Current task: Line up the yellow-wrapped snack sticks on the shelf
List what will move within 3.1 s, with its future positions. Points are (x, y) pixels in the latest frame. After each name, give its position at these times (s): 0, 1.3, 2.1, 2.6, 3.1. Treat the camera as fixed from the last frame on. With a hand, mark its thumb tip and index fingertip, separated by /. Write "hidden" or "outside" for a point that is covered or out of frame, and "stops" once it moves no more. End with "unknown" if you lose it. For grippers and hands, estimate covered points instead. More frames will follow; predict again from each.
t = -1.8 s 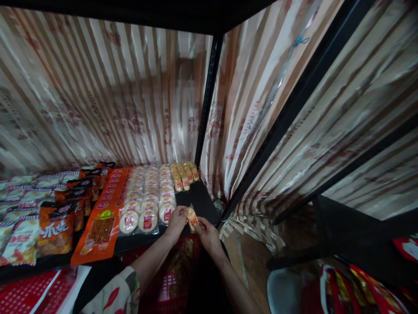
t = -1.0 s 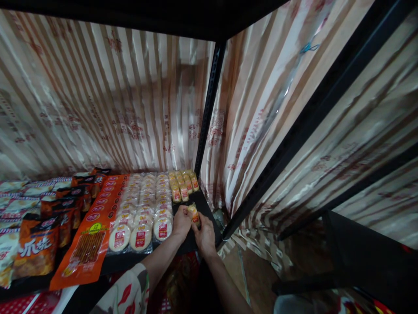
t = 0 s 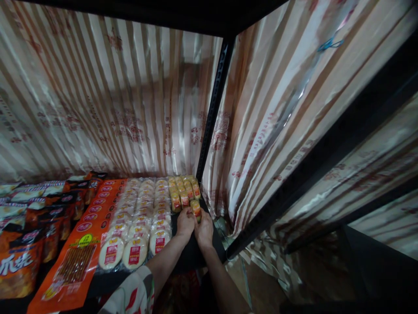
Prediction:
yellow-wrapped snack stick: (195, 208) (192, 197) stops
left hand: (190, 215)/(194, 210) (189, 211)/(192, 205) (190, 211)/(182, 201) (192, 218)/(189, 206) (203, 243)/(207, 232)

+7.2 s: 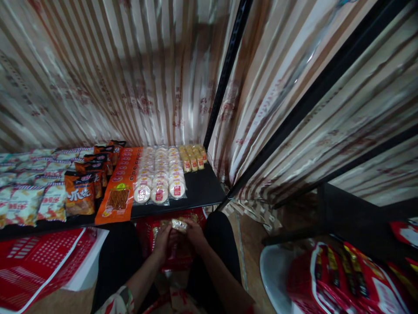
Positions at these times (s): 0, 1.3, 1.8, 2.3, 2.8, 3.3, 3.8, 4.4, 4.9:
yellow-wrapped snack stick: (179, 225) (191, 223) (193, 222) (195, 221) (196, 220) (196, 215) (199, 210) (202, 199) (206, 188)
left hand: (173, 223)/(174, 225) (192, 230)/(186, 220) (194, 227)/(191, 223) (193, 224)/(192, 228) (191, 218)/(193, 223) (198, 216)/(194, 215) (200, 210)/(197, 207) (203, 200)/(201, 198) (205, 189)/(205, 187)

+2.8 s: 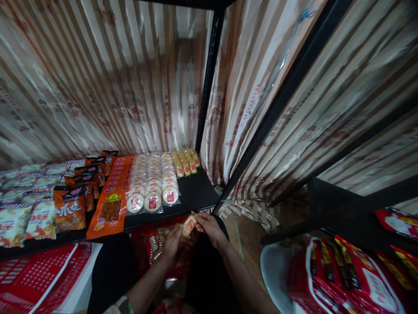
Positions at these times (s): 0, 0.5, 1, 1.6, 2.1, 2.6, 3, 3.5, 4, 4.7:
yellow-wrapped snack stick: (189, 225) (189, 220) (192, 215) (195, 203) (198, 191) (201, 181) (202, 173) (202, 167) (201, 164) (200, 163)
left hand: (184, 224)/(187, 229) (190, 221)/(187, 220) (192, 215)/(190, 212) (195, 205)/(194, 202) (197, 194)/(197, 191) (198, 187)/(200, 183) (199, 180)/(201, 175) (202, 176)/(201, 171) (199, 175)/(198, 170) (198, 175)/(197, 170)
right hand: (193, 215)/(194, 219) (197, 216)/(198, 221) (203, 217)/(201, 212) (199, 210)/(199, 202) (201, 199)/(201, 191) (203, 188)/(204, 182) (204, 179)/(204, 175) (204, 175)/(206, 169) (203, 171)/(204, 165) (202, 170)/(201, 169)

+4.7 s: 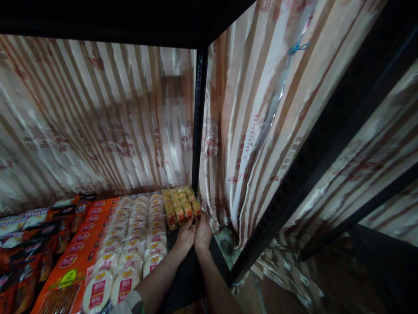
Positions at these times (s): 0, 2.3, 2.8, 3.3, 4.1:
right hand: (199, 219)/(198, 216) (201, 228)/(195, 214) (201, 228)/(196, 216) (203, 231)/(198, 219) (199, 262)/(194, 248)

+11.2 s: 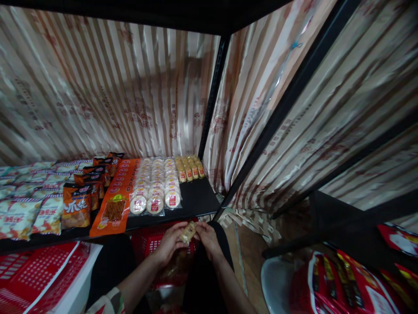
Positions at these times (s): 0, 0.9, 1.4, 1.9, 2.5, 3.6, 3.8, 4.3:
yellow-wrapped snack stick: (189, 232) (195, 222) (195, 222) (194, 221) (195, 219) (192, 209) (193, 204) (194, 196)
left hand: (185, 231)/(188, 225) (196, 221)/(194, 222) (194, 219)/(193, 212) (191, 221)/(193, 211) (192, 221)/(187, 217) (196, 216)/(192, 212) (197, 213)/(194, 209) (189, 211)/(189, 203)
right hand: (194, 224)/(194, 226) (197, 223)/(196, 227) (195, 225)/(193, 229) (199, 226)/(197, 228) (203, 209)/(204, 215) (196, 210)/(195, 208) (194, 210)/(194, 209) (196, 199)/(196, 198)

